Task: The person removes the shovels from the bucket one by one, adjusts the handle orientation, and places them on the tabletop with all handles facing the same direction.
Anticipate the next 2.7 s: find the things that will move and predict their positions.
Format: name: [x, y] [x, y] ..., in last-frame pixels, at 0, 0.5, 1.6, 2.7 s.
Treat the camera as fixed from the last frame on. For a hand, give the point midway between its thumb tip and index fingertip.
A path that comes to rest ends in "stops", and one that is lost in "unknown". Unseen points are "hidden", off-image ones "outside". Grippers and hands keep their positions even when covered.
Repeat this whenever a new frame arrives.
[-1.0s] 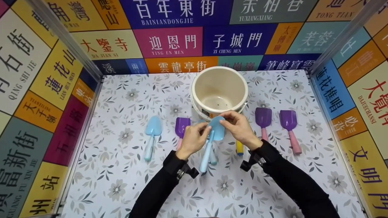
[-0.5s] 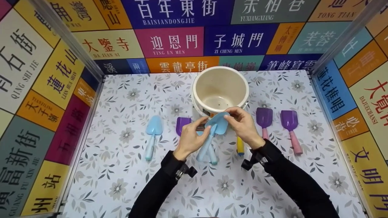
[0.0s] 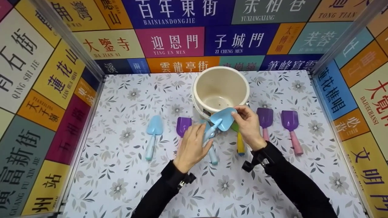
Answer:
light blue toy shovel: [215, 127] [214, 128] [202, 121] hidden
left hand: [213, 128] [214, 131] [202, 124] unknown

